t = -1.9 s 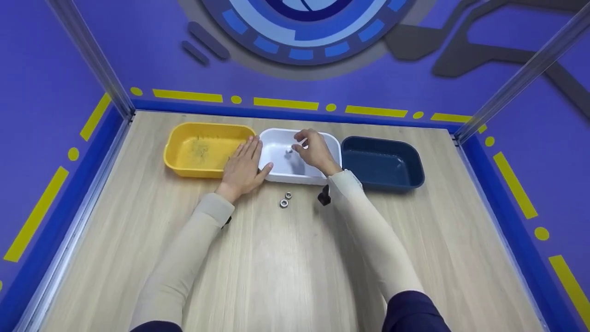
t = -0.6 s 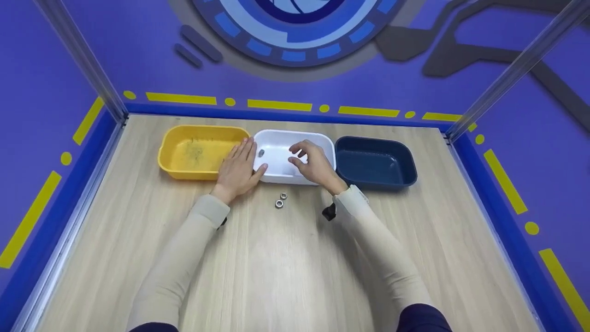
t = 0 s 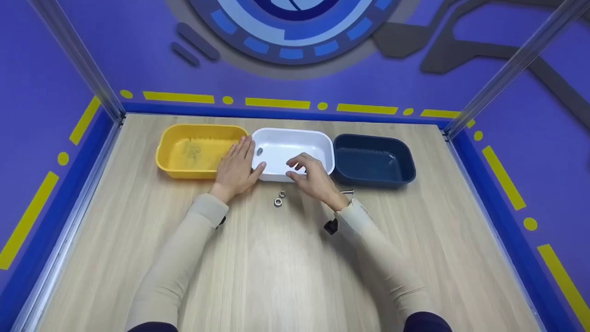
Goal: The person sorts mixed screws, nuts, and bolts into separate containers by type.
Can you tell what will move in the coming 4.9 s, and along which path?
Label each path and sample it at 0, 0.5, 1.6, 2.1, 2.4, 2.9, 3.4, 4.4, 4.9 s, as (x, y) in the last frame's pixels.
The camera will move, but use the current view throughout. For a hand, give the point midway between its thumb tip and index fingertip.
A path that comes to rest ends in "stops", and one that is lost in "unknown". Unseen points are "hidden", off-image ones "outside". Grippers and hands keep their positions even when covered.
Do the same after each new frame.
steel hex nut: (282, 195) (282, 195) (282, 195) (282, 194) (283, 197) (283, 198) (285, 195) (285, 177) (286, 163)
right hand: (290, 172) (291, 181) (287, 196) (286, 198) (287, 201) (287, 203) (287, 200) (289, 180) (289, 168)

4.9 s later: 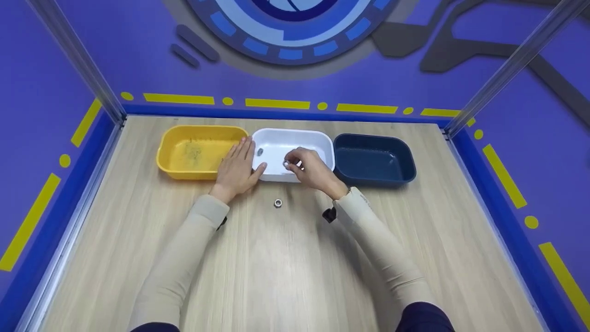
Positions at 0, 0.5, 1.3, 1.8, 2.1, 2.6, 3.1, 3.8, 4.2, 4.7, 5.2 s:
steel hex nut: (286, 163) (287, 153) (286, 144) (286, 146) (291, 167) stops
right hand: (289, 168) (289, 159) (288, 149) (290, 145) (292, 145) (293, 148) (290, 156) (288, 170) (285, 181) (284, 194) (281, 203)

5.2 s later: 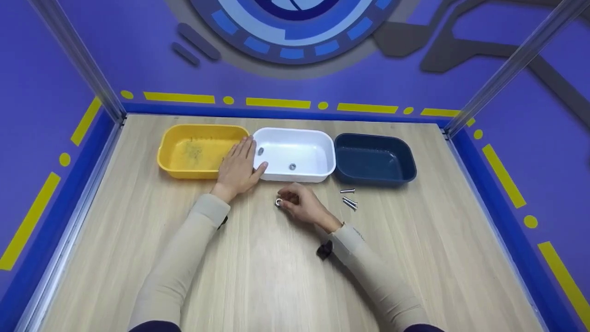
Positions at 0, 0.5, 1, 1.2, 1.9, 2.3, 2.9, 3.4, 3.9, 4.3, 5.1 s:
steel hex nut: (278, 202) (279, 202) (280, 201) (279, 201) (282, 196) (283, 188) (287, 162) (285, 149) (285, 141) (290, 153) (300, 148)
right hand: (282, 202) (281, 207) (282, 206) (282, 206) (284, 200) (286, 192) (289, 168) (288, 153) (288, 145) (290, 143) (306, 142)

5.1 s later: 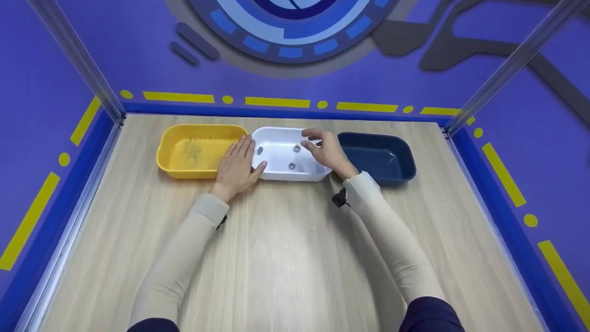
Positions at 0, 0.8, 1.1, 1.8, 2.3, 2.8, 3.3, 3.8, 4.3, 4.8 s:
right hand: (305, 142) (355, 142) (367, 147) (389, 161) (401, 167) stops

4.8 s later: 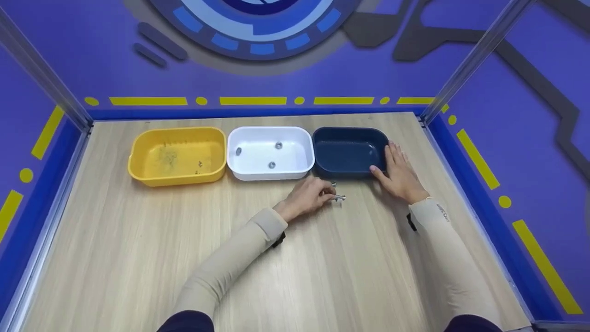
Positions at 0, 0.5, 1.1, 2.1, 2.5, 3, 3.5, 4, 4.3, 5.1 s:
silver bolt: (338, 196) (346, 181) (349, 160) (355, 140) (348, 158) (348, 158) (348, 158) hidden hidden hidden
left hand: (338, 200) (345, 185) (349, 165) (357, 144) (354, 142) (354, 142) (354, 150) (350, 168) (348, 178) (337, 195)

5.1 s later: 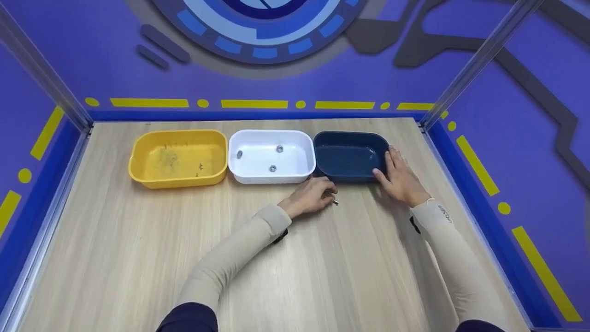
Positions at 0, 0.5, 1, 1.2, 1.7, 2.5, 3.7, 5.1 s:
silver bolt: (334, 200) (332, 200) (333, 201) (333, 202) (337, 198) (347, 181) (342, 153) (322, 153)
left hand: (338, 199) (335, 203) (334, 205) (335, 205) (339, 203) (349, 184) (346, 153) (349, 172)

